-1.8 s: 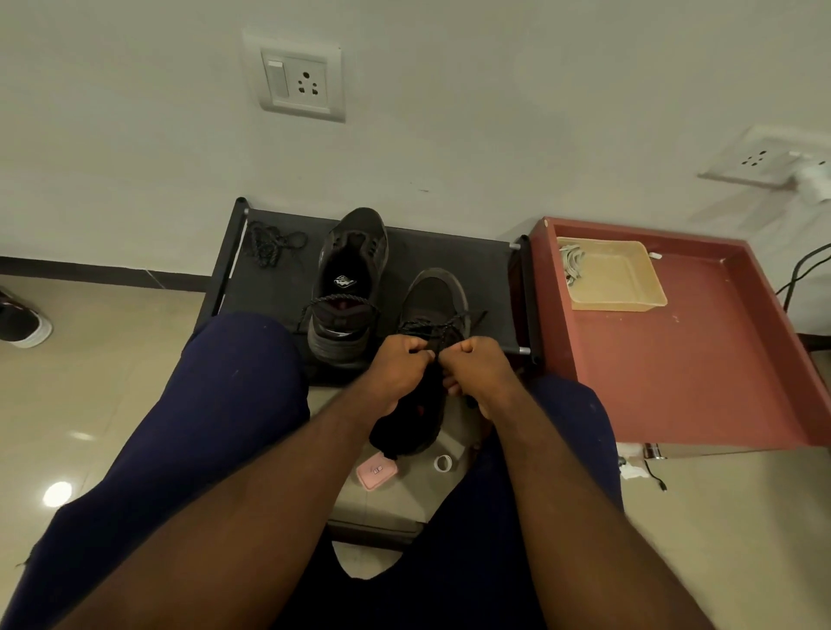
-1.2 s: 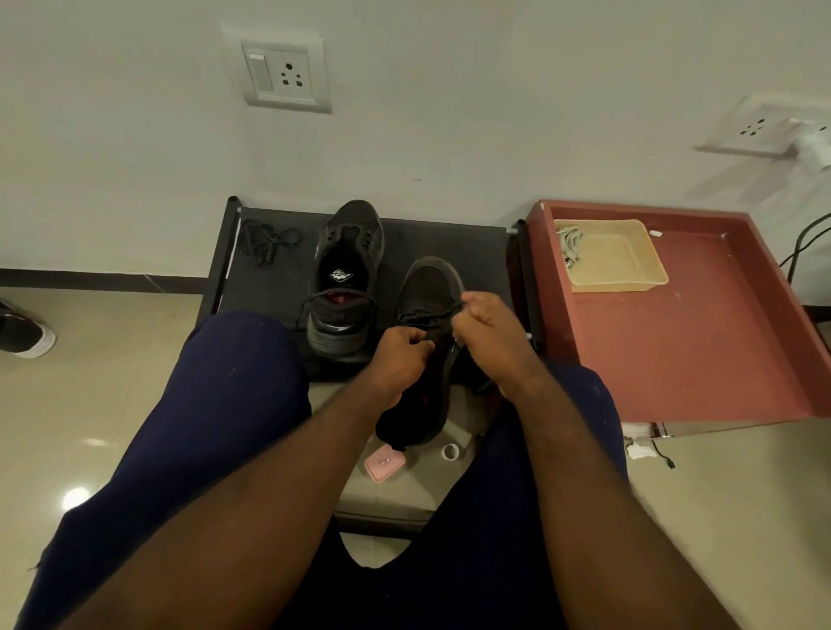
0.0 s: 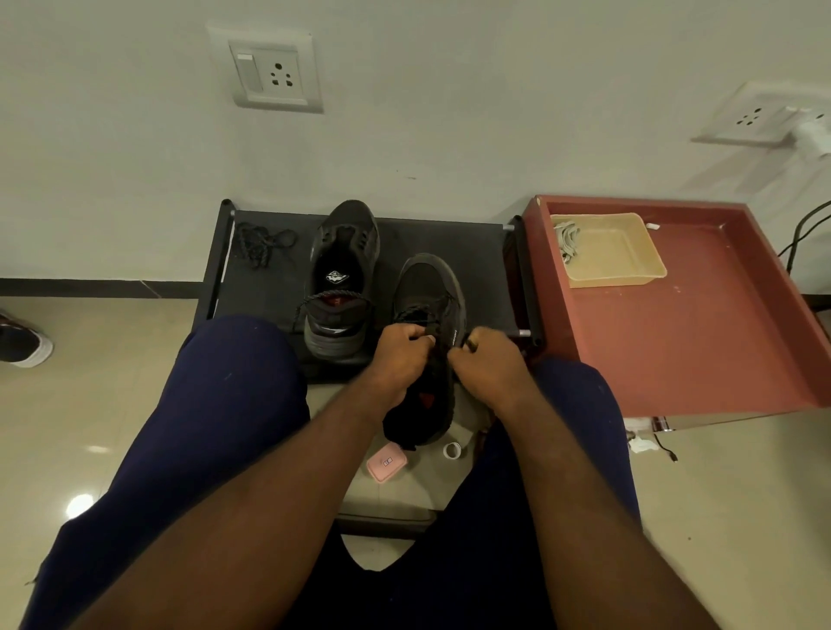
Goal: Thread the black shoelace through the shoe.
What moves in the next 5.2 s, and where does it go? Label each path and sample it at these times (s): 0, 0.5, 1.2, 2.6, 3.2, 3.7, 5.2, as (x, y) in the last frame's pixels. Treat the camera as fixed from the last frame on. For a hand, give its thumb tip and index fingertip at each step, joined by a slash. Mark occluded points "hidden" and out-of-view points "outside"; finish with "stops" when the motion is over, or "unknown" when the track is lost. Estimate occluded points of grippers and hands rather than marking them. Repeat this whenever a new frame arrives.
black sneaker: (425, 351) (435, 338) (441, 339) (427, 337) (426, 324) stops
black shoelace: (439, 331) (441, 306) (481, 312) (431, 303) (434, 290) (424, 284) (425, 284)
left hand: (430, 339)/(443, 342) (438, 322)/(441, 334) (460, 312)/(453, 311) (398, 315)/(401, 314) (408, 290)/(412, 304) (400, 294)/(402, 301) (402, 279)/(402, 270)
right hand: (453, 350)/(464, 362) (449, 307)/(457, 326) (506, 288)/(504, 297) (448, 312)/(445, 329) (455, 303)/(458, 319) (445, 292)/(443, 302) (449, 296)/(443, 287)

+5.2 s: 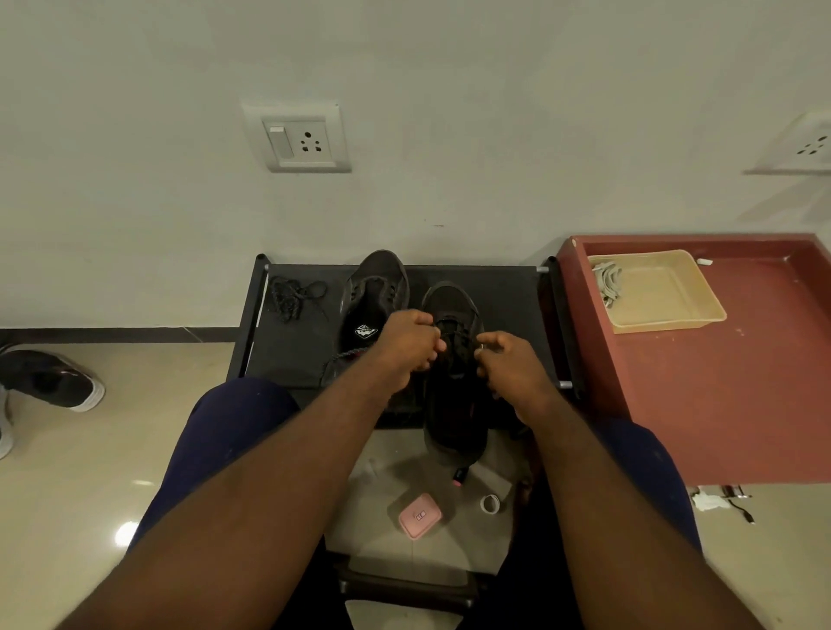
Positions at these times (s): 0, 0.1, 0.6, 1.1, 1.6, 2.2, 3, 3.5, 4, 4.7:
black sneaker: (454, 373) (454, 373) (454, 373) (454, 373) (454, 373) (456, 374) (446, 392) stops
black shoelace: (456, 339) (450, 331) (439, 339) (449, 365) (428, 337) (467, 351) (438, 356) (437, 360) (433, 363) (430, 368)
left hand: (431, 335)/(431, 324) (407, 304)/(414, 294) (452, 331)/(469, 359) (443, 332)/(450, 347) (377, 299)/(389, 314) (433, 368)/(444, 339) (422, 415)/(433, 371) (421, 420)/(431, 376) (421, 424)/(425, 381) (419, 421)/(429, 384)
right hand: (482, 351)/(475, 341) (492, 338)/(489, 321) (447, 342)/(454, 339) (455, 374)/(444, 405) (485, 359)/(481, 381) (513, 356)/(494, 358) (447, 350)/(441, 347) (447, 363)/(448, 355) (442, 366)/(445, 367) (441, 372)/(444, 374)

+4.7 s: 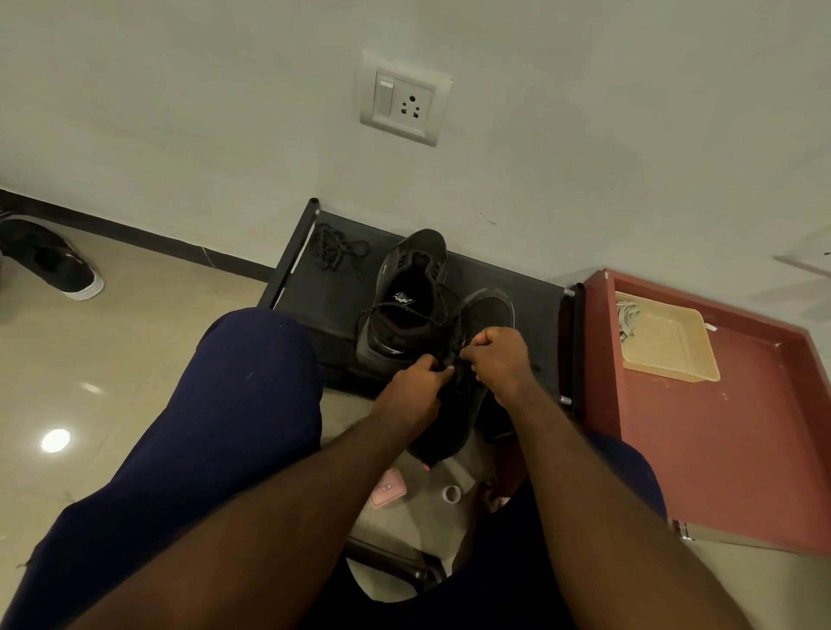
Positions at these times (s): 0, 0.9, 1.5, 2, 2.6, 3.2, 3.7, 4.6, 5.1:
black sneaker: (461, 375) (463, 376) (464, 377) (465, 378) (466, 379) (467, 378) (468, 376) (475, 382) (481, 381)
black shoelace: (458, 348) (457, 351) (460, 341) (473, 360) (476, 354) (465, 348) (481, 351) stops
left hand: (434, 394)/(449, 363) (436, 396)/(444, 372) (442, 394)/(438, 387) (450, 382)/(440, 389) (456, 374)/(446, 375) (454, 372)/(444, 364) (452, 375)/(450, 343) (456, 373)/(449, 364) (466, 386)/(466, 358)
right hand: (465, 355)/(470, 357) (467, 355)/(463, 359) (457, 358)/(462, 361) (449, 385)/(449, 399) (489, 360)/(489, 369) (460, 362)/(456, 366) (477, 381)/(490, 386) (456, 366)/(465, 397) (499, 340)/(484, 375)

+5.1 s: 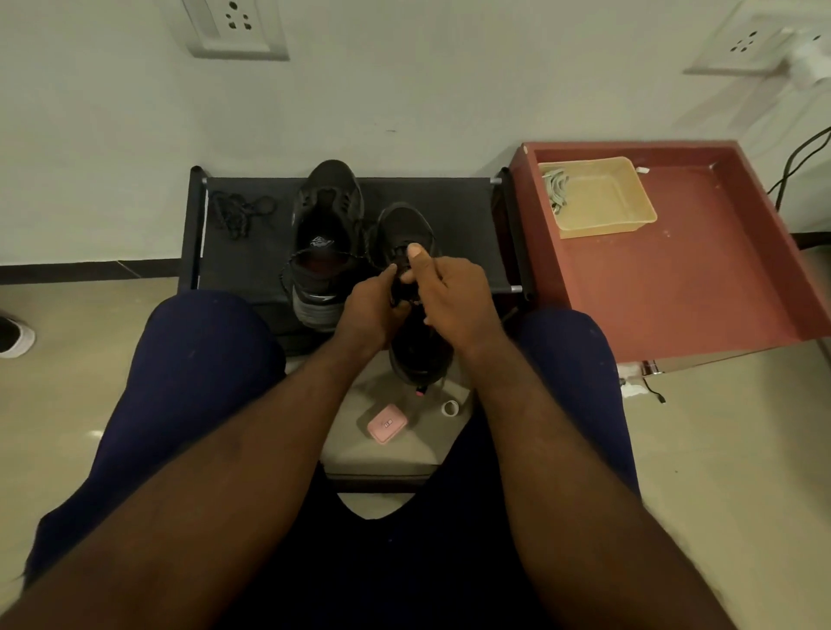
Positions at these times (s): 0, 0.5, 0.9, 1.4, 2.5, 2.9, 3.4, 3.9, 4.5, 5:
black sneaker: (413, 296) (412, 295) (408, 277) (409, 276) (409, 276) (414, 275) (415, 297) (426, 310) (419, 302) (395, 275)
black shoelace: (404, 266) (410, 266) (417, 234) (422, 222) (430, 237) (434, 245) (424, 260) (435, 274) (427, 256) (408, 244)
left hand: (407, 307)/(401, 280) (405, 306)/(391, 291) (409, 189)/(416, 216) (419, 185)/(429, 200) (418, 189)/(422, 208) (432, 255)/(404, 258) (411, 302)/(414, 294) (436, 327)/(425, 320) (435, 310)/(416, 303) (395, 268)/(388, 263)
right hand: (412, 250)/(411, 289) (443, 298)/(430, 281) (442, 277)/(427, 253) (433, 206)/(402, 220) (451, 252)/(442, 250) (457, 271)/(456, 253) (447, 269)/(441, 273) (445, 289)/(439, 289) (444, 258)/(438, 261) (434, 253)/(430, 258)

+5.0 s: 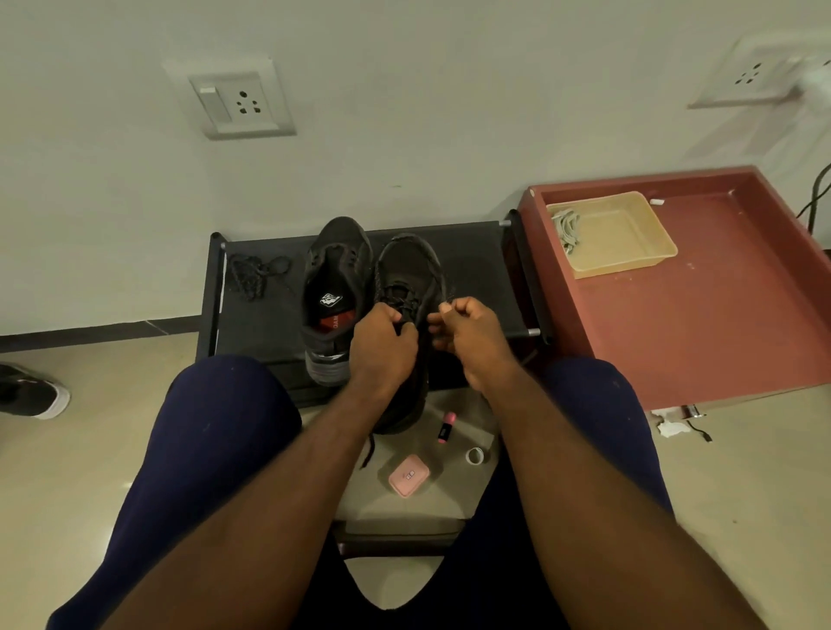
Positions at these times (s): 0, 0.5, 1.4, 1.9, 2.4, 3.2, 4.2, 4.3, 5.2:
black shoelace: (418, 299) (420, 305) (419, 308) (418, 312) (420, 311) (417, 311) (415, 308) (422, 307) (435, 329)
left hand: (406, 324)/(398, 319) (406, 316)/(411, 338) (422, 325)/(416, 342) (422, 329)/(417, 343) (420, 327)/(418, 338) (420, 328)/(415, 341) (408, 326)/(415, 337) (417, 323)/(420, 336) (419, 326)/(422, 334)
right hand: (445, 306)/(441, 312) (440, 315)/(436, 321) (433, 314)/(438, 307) (430, 320)/(443, 310) (440, 307)/(447, 304) (428, 322)/(433, 320) (426, 322)/(429, 340) (449, 300)/(446, 310) (462, 300)/(468, 310)

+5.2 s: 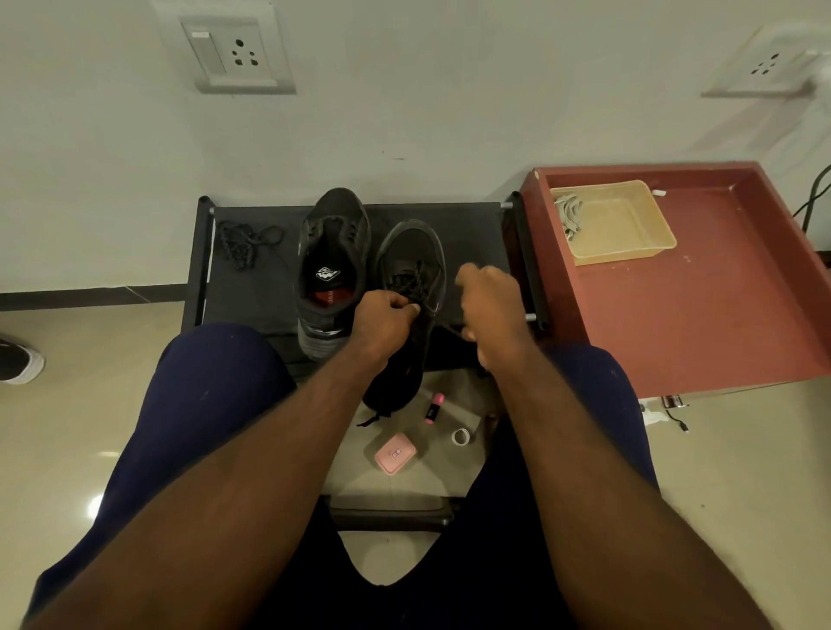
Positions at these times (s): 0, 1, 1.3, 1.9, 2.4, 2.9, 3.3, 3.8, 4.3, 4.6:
black sneaker: (404, 317) (402, 317) (431, 313) (436, 314) (436, 313) (432, 318) (431, 316) stops
black shoelace: (434, 309) (429, 310) (442, 292) (436, 288) (434, 293) (427, 299) (429, 291) (422, 274) (437, 285) (427, 291)
left hand: (416, 306)/(418, 313) (415, 303)/(415, 312) (431, 295)/(438, 295) (432, 308)/(423, 318) (409, 304)/(417, 307) (400, 318)/(411, 320) (413, 305)/(420, 300) (360, 253)/(368, 268) (418, 298)/(404, 296) (407, 304)/(414, 307)
right hand: (463, 280)/(469, 291) (472, 289)/(471, 270) (474, 283)/(474, 276) (453, 299)/(458, 312) (459, 297)/(461, 308) (452, 293)/(455, 306) (454, 291)/(456, 304) (458, 287)/(461, 300) (452, 297)/(454, 308) (454, 293)/(439, 291)

